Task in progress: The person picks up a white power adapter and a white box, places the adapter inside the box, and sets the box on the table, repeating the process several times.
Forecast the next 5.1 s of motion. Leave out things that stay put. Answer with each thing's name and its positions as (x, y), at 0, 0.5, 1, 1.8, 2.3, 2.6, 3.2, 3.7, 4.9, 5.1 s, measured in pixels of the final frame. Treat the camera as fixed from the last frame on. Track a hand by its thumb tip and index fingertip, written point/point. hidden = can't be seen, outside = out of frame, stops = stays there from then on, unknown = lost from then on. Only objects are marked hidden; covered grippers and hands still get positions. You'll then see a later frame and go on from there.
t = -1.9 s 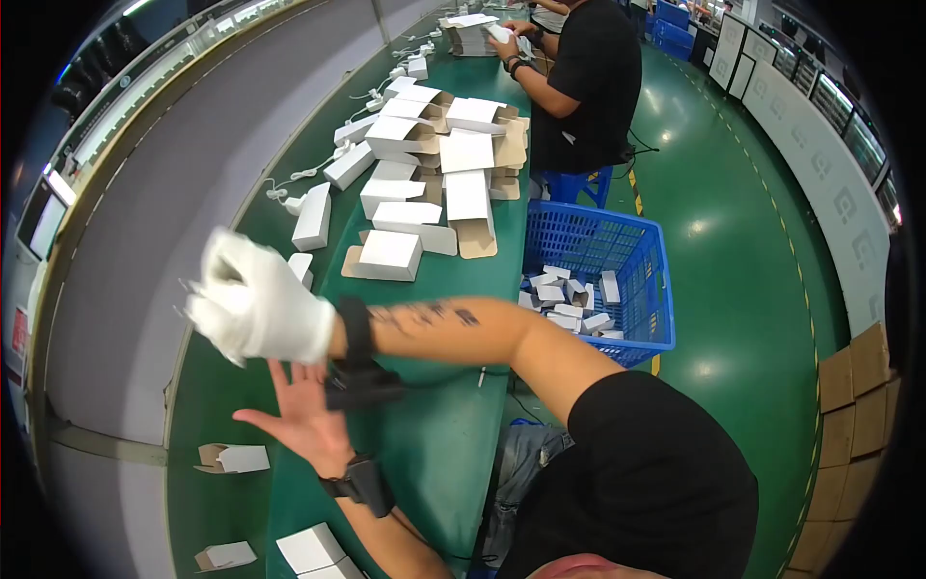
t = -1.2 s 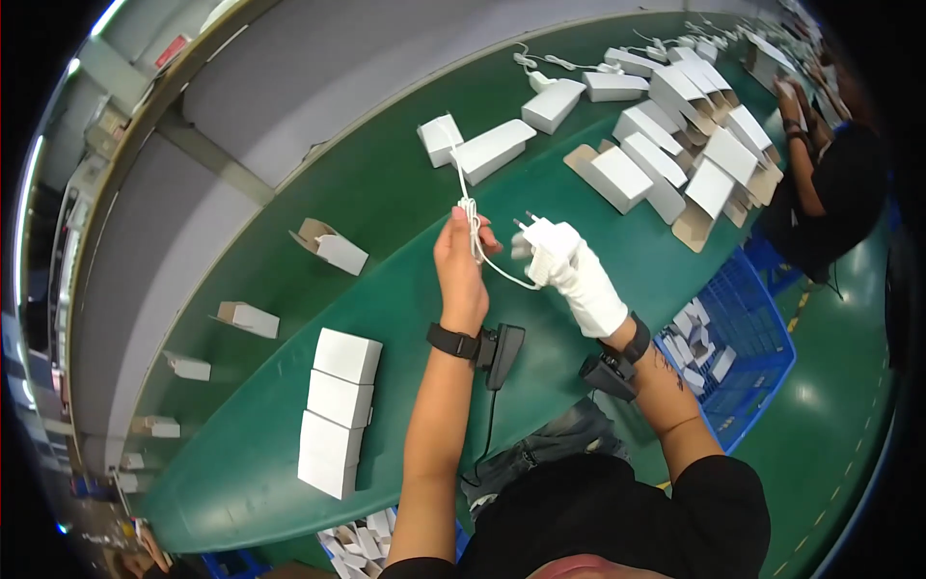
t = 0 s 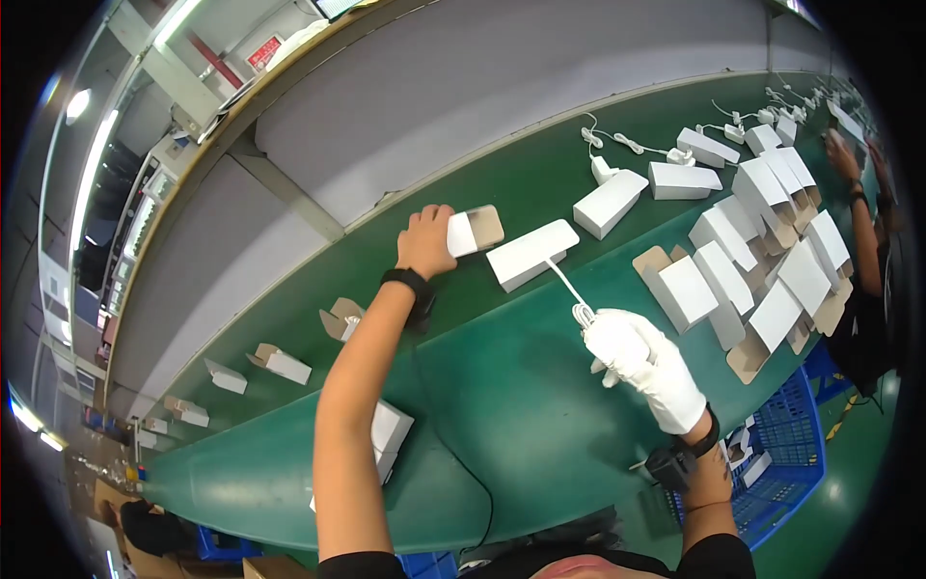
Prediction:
white power adapter with cord: (613, 340) (563, 359) (480, 303) (404, 252) (409, 255) (409, 255) hidden hidden hidden hidden
white power adapter with cord: (602, 169) (602, 169) (602, 169) (602, 169) (584, 155) (582, 153) (611, 343) (660, 366) (627, 353) (675, 335)
white cardboard box: (472, 232) (524, 367) (558, 394) (405, 260) (414, 290) stops
left hand: (450, 260)/(447, 215) (495, 374)/(528, 323) (572, 395)/(562, 341) (424, 239)/(380, 238) (503, 261)/(502, 251) (525, 263)/(526, 258) (528, 262)/(554, 263) (593, 329)/(613, 333) (600, 341)/(612, 292) (563, 282)/(525, 248)
right hand: (615, 349)/(602, 314) (560, 386)/(553, 365) (573, 387)/(564, 377) (676, 273)/(677, 257) (566, 172)/(584, 157) (573, 159)/(598, 148) (597, 355)/(615, 334) (674, 322)/(664, 313) (594, 363)/(621, 321) (637, 350)/(671, 311)

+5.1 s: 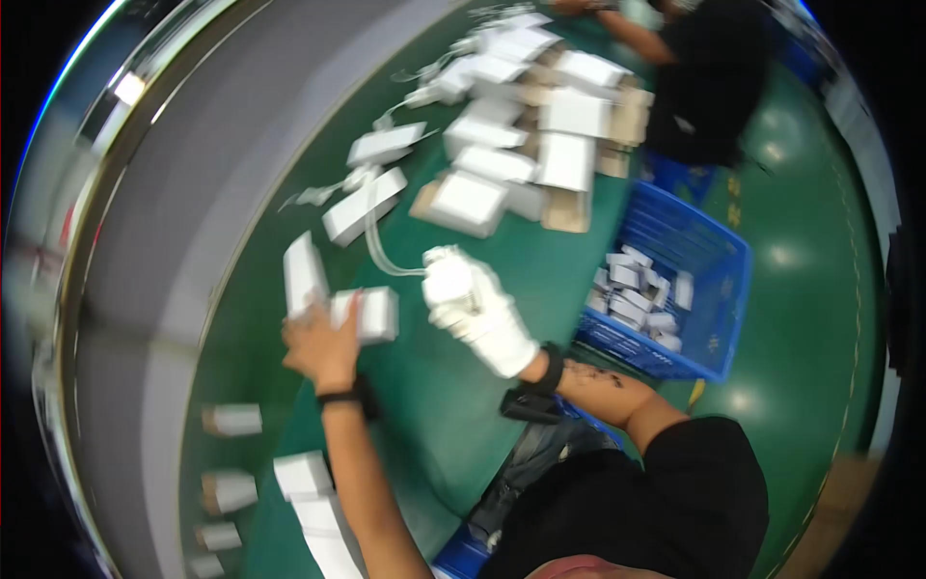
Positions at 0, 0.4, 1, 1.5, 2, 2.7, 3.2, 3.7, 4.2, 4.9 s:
white power adapter with cord: (447, 279) (450, 283) (406, 321) (361, 377) (285, 393) (245, 401) hidden hidden hidden hidden
white power adapter with cord: (359, 178) (359, 178) (359, 178) (359, 178) (359, 178) (359, 178) (331, 213) (339, 206) (313, 204) (351, 284)
white cardboard box: (365, 314) (365, 336) (364, 343) (368, 383) (336, 376) (251, 402) (228, 429) stops
left hand: (353, 303)/(309, 299) (366, 302)/(306, 286) (373, 379)/(344, 341) (393, 392)/(361, 348) (367, 376)/(319, 345) (265, 407)/(224, 400) (281, 410)/(228, 391) (327, 398)/(283, 368) (342, 380)/(302, 349) (312, 225)/(329, 215)
right hand: (436, 314)/(442, 256) (455, 302)/(458, 242) (432, 318)/(398, 278) (408, 352)/(374, 345) (367, 352)/(335, 358) (335, 199)/(344, 194) (344, 193)/(338, 180) (354, 188)/(341, 185) (338, 176)/(334, 173) (347, 159)/(330, 157)

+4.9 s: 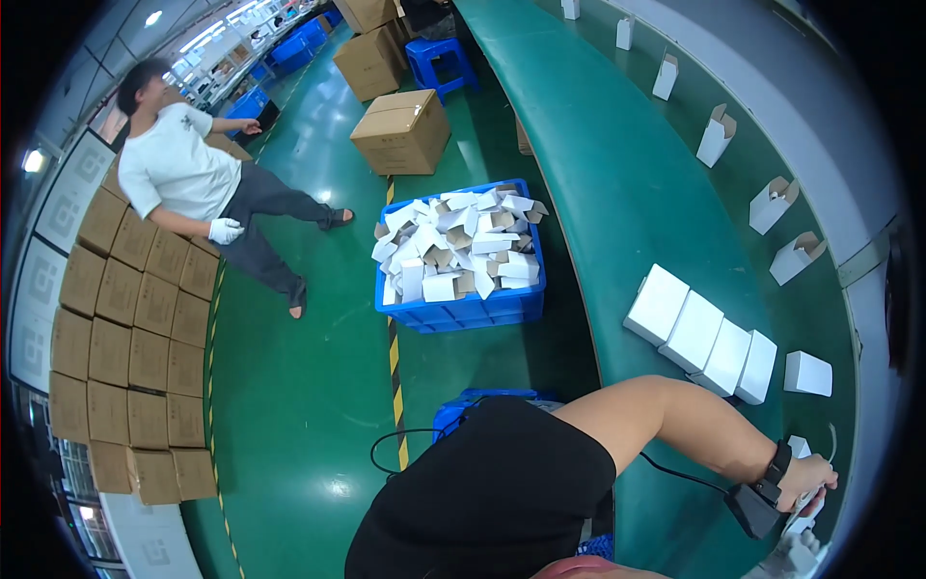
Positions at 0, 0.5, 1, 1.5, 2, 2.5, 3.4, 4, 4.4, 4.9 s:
white power adapter with cord: (805, 518) (787, 536) (777, 564) (798, 553) (784, 514) hidden hidden hidden hidden hidden
white power adapter with cord: (805, 538) (805, 538) (805, 538) (805, 538) (805, 538) (805, 538) (836, 498) (785, 562) (773, 523) (770, 565)
white cardboard box: (807, 373) (807, 373) (803, 345) (791, 358) (742, 433) (731, 484) (802, 291) stops
left hand: (834, 475)/(827, 490) (813, 513)/(812, 523) (832, 377)/(845, 357) (797, 377)/(820, 364) (740, 466)/(773, 460) (712, 497)/(755, 484) (812, 251)/(810, 209) (836, 419)/(829, 446) (808, 480)/(793, 508) (784, 518)/(794, 500)
right hand: (828, 525)/(839, 508) (782, 526)/(799, 506) (760, 572)/(769, 549) (767, 574)/(785, 525) (754, 501)/(782, 486) (737, 515)/(744, 509) (837, 492)/(834, 505) (775, 554)/(787, 556) (764, 511)/(770, 512) (760, 550)/(769, 536)

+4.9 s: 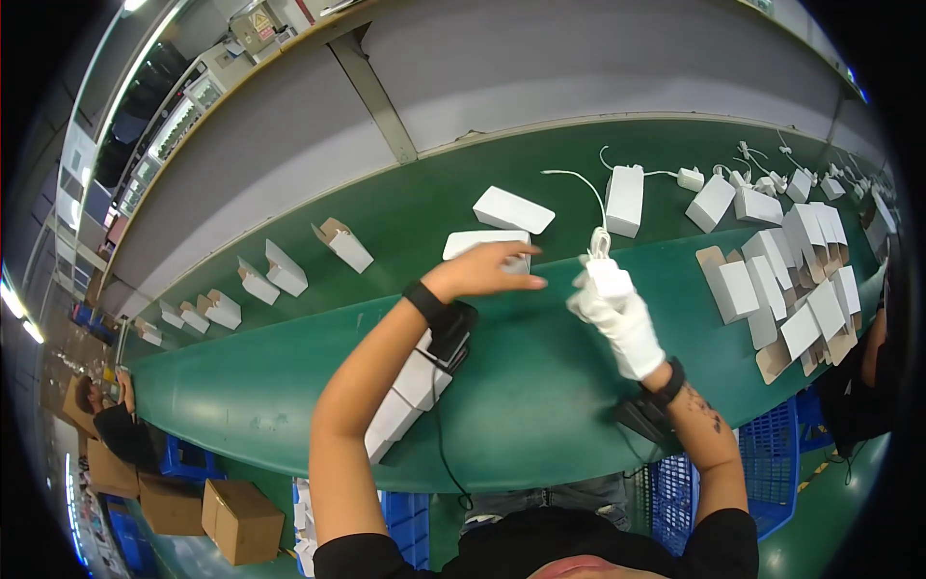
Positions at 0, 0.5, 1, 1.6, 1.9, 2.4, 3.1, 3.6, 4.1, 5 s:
white power adapter with cord: (608, 278) (636, 343) (608, 303) (668, 288) (609, 207) (395, 202) hidden hidden hidden hidden
white power adapter with cord: (690, 179) (690, 179) (690, 179) (690, 179) (690, 179) (683, 181) (690, 143) (701, 295) (654, 289) (772, 316)
white cardboard box: (488, 246) (496, 235) (550, 274) (617, 291) (596, 226) (405, 214) (421, 226) stops
white cardboard box: (512, 210) (512, 210) (512, 210) (512, 210) (512, 210) (512, 210) (512, 210) (512, 210) (512, 210) (682, 250)
left hand: (549, 267)/(549, 238) (479, 194)/(506, 207) (518, 255)/(533, 247) (595, 311)/(603, 260) (597, 270)/(571, 223) (419, 219)/(389, 204) (598, 199)/(629, 221) (651, 227)/(661, 224) (657, 223)/(659, 207) (661, 306)/(659, 244)
right hand: (586, 300)/(582, 276) (625, 366)/(628, 319) (604, 326)/(611, 283) (673, 310)/(667, 286) (694, 236)/(698, 217) (679, 179)/(680, 166) (694, 160)/(686, 123) (706, 304)/(697, 279) (654, 304)/(653, 265) (785, 307)/(735, 305)

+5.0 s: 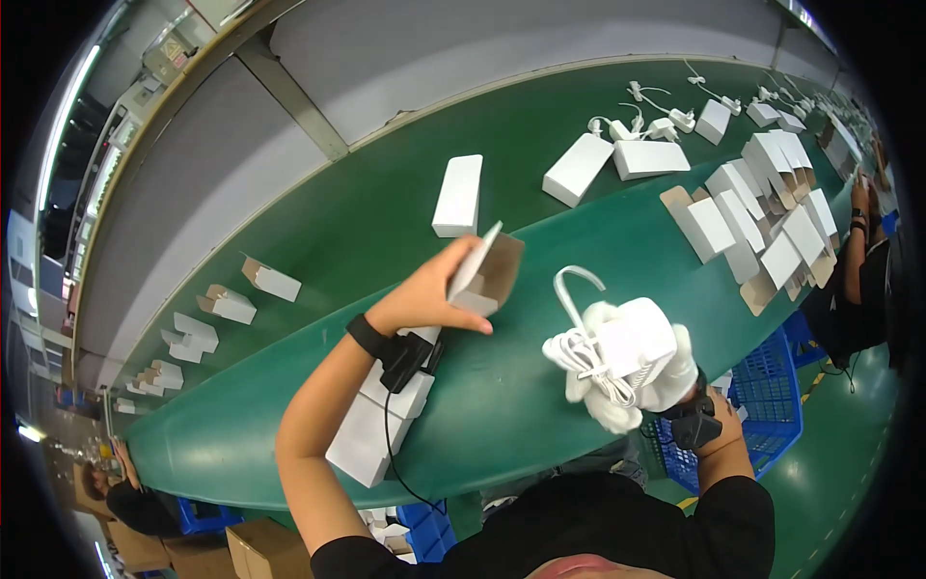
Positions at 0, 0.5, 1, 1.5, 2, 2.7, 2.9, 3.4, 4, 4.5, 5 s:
white power adapter with cord: (621, 130) (621, 130) (621, 130) (621, 130) (576, 131) (621, 87) (629, 200) (622, 331) (604, 297) (664, 340) (621, 397)
white cardboard box: (485, 272) (556, 321) (554, 282) (487, 277) (327, 237) (341, 234) stops
left hand: (491, 330)/(490, 251) (548, 381)/(568, 296) (570, 341)/(571, 259) (517, 316)/(507, 244) (344, 242)/(335, 230) (411, 256)/(425, 214) (547, 183)/(580, 204) (526, 199)/(542, 208) (544, 134)/(581, 167) (493, 121)/(529, 148) (519, 100)/(550, 121)
right hand: (633, 344)/(559, 338) (625, 347)/(601, 321) (585, 319)/(575, 311) (526, 281)/(516, 276) (582, 152)/(582, 143) (612, 91)/(617, 91) (622, 218)/(619, 198) (639, 240)/(578, 236) (582, 317)/(598, 279) (674, 358)/(609, 311) (560, 389)/(568, 333)

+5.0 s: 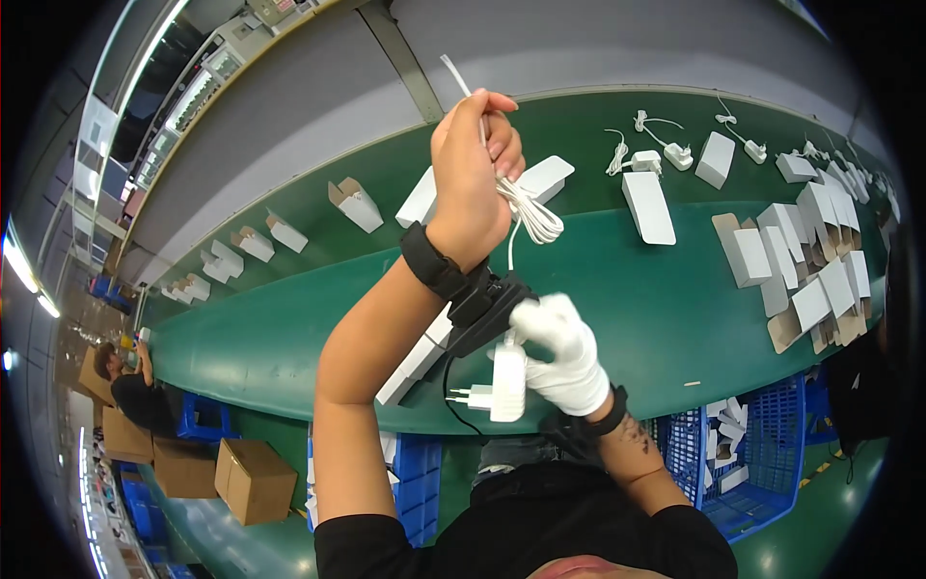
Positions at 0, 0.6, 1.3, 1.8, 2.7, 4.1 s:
white power adapter with cord: (505, 382) (616, 272) (589, 214) (569, 194) hidden hidden
white power adapter with cord: (645, 162) (645, 162) (645, 162) (645, 162) (671, 153) (647, 207)
white cardboard box: (417, 200) (417, 200) (435, 195) (491, 212) (430, 187) (448, 175)
left hand: (477, 93)/(507, 113) (505, 135)/(537, 154) (447, 208)/(411, 174) (489, 247)/(499, 194) (451, 193)/(429, 169) (595, 157)/(610, 157)
right hand: (494, 374)/(499, 317) (554, 297)/(590, 250) (593, 237)/(578, 215) (579, 219)/(552, 217) (616, 143)/(634, 154) (647, 201)/(630, 189)

